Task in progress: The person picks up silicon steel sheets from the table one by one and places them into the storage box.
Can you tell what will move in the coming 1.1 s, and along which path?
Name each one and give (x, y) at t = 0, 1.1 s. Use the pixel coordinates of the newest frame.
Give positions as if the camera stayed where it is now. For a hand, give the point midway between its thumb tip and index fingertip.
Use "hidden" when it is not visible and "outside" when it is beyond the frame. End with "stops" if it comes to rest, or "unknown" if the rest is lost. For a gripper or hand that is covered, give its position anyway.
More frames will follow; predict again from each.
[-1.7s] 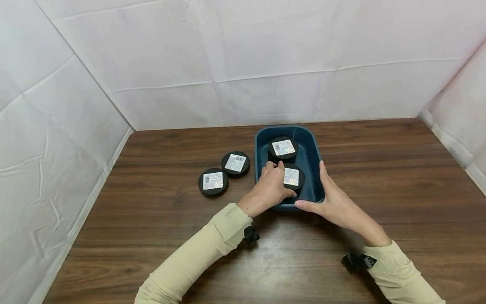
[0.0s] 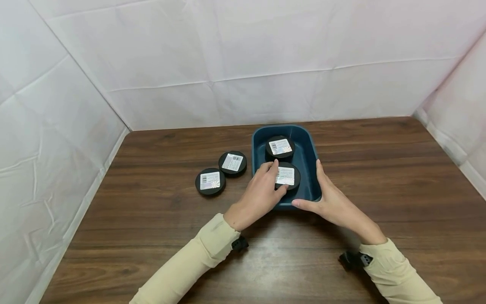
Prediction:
left hand: (283, 171) (276, 180)

